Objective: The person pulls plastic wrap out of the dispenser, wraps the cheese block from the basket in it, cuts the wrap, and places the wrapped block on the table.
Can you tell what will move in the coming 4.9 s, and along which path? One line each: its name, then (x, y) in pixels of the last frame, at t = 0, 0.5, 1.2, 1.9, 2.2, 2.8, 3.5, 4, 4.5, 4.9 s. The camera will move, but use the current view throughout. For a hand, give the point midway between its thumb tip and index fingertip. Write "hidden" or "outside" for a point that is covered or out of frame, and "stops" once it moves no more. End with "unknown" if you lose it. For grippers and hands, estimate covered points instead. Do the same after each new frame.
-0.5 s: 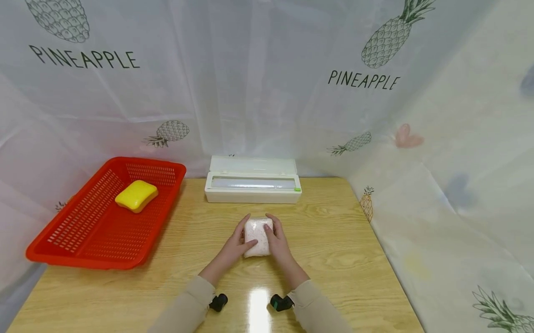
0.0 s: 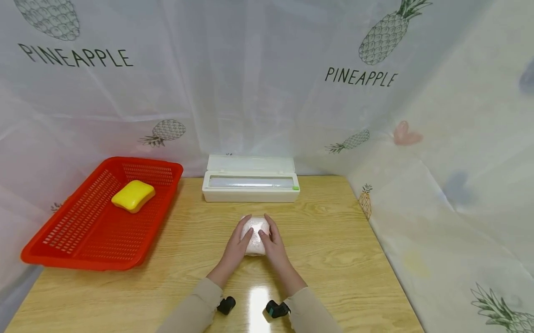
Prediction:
wrapped pale pink block: (255, 235) (278, 228) (328, 218) (335, 221) stops
left hand: (253, 224) (278, 217) (304, 226) (282, 222) (258, 207) (224, 188) (222, 183) (213, 178) stops
right hand: (263, 225) (285, 226) (338, 218) (345, 219) (336, 204) (295, 186) (268, 185) (256, 183) (266, 185) (280, 186)

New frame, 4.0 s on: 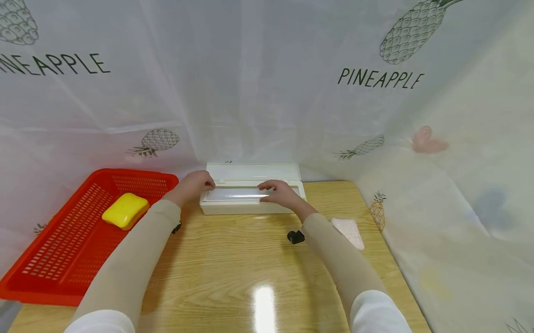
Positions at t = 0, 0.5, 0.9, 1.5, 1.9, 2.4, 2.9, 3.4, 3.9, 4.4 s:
clear plastic wrap sheet: hidden (245, 190) (249, 191) (251, 189) (252, 185) (253, 179) (253, 170) (254, 160) (255, 155) (254, 164)
left hand: (212, 190) (210, 188) (210, 188) (211, 186) (211, 180) (206, 165) (201, 143) (194, 122) (186, 114) (178, 124)
right hand: (259, 195) (270, 196) (285, 197) (290, 189) (291, 181) (299, 165) (308, 142) (316, 121) (329, 112) (336, 132)

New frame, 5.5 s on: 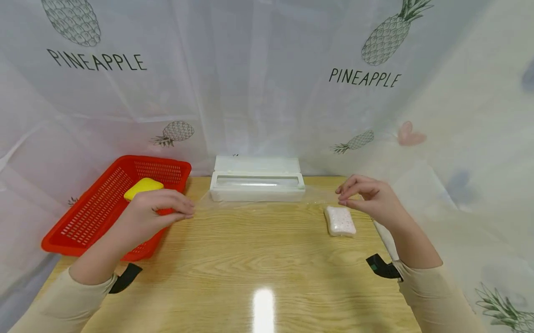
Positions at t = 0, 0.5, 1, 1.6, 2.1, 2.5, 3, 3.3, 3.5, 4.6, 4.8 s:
yellow cheese block: (143, 192) (143, 192) (143, 192) (143, 192) (143, 192) (143, 192) (143, 192) (148, 191) (148, 191) (149, 182) (155, 172)
clear plastic wrap sheet: (261, 194) (259, 225) (257, 236) stops
left hand: (188, 220) (192, 273) (202, 292) (207, 290) (197, 252) (172, 209) (147, 196) (141, 200) (141, 200) (138, 186) (143, 178)
right hand: (344, 204) (330, 254) (313, 273) (310, 280) (295, 243) (272, 220) (249, 223) (243, 231) (242, 235) (248, 232) (254, 227)

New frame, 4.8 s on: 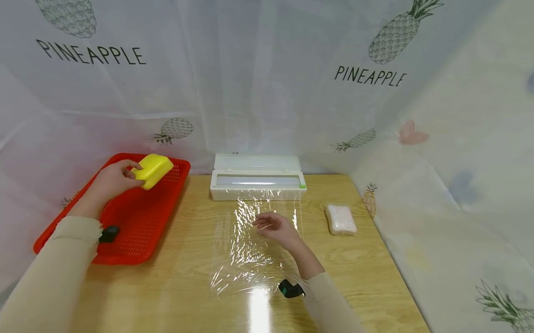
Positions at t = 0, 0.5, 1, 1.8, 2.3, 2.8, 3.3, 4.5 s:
yellow cheese block: (153, 171) (200, 203) (243, 243) (261, 248) stops
left hand: (141, 178) (184, 214) (227, 253) (247, 262) (249, 264) (249, 265) (234, 272) (210, 302)
right hand: (257, 228) (264, 225) (259, 240) (275, 254) (276, 258) (275, 260) (289, 263) (308, 292)

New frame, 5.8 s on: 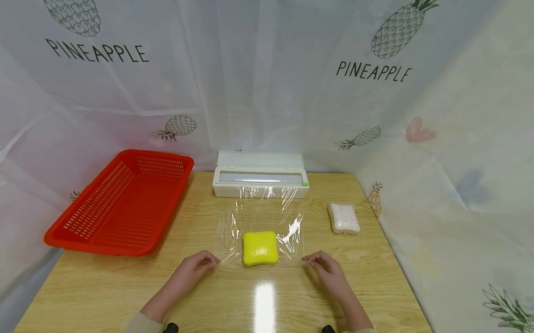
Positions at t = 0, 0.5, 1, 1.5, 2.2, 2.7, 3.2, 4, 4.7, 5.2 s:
left hand: (214, 270) (211, 255) (215, 250) (219, 251) (220, 251) (213, 248) (225, 251) (253, 265) (254, 265) (254, 258)
right hand: (311, 266) (311, 251) (305, 246) (301, 247) (301, 248) (302, 248) (296, 253) (264, 264) (263, 263) (263, 254)

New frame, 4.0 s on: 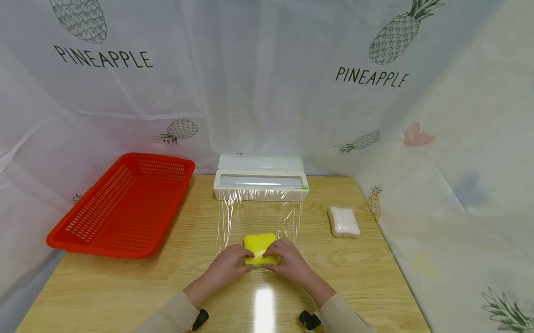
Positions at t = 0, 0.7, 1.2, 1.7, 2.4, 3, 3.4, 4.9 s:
yellow cheese block: (260, 249) (259, 249) (259, 245) (261, 237) (262, 226) (262, 225) (261, 221) (260, 217)
clear plastic wrap sheet: (260, 228) (260, 228) (261, 225) (262, 218) (262, 213) stops
left hand: (253, 267) (255, 267) (254, 260) (257, 245) (257, 229) (261, 228) (261, 224) (231, 221)
right hand: (264, 266) (263, 265) (264, 256) (264, 240) (267, 231) (266, 221) (266, 214) (291, 212)

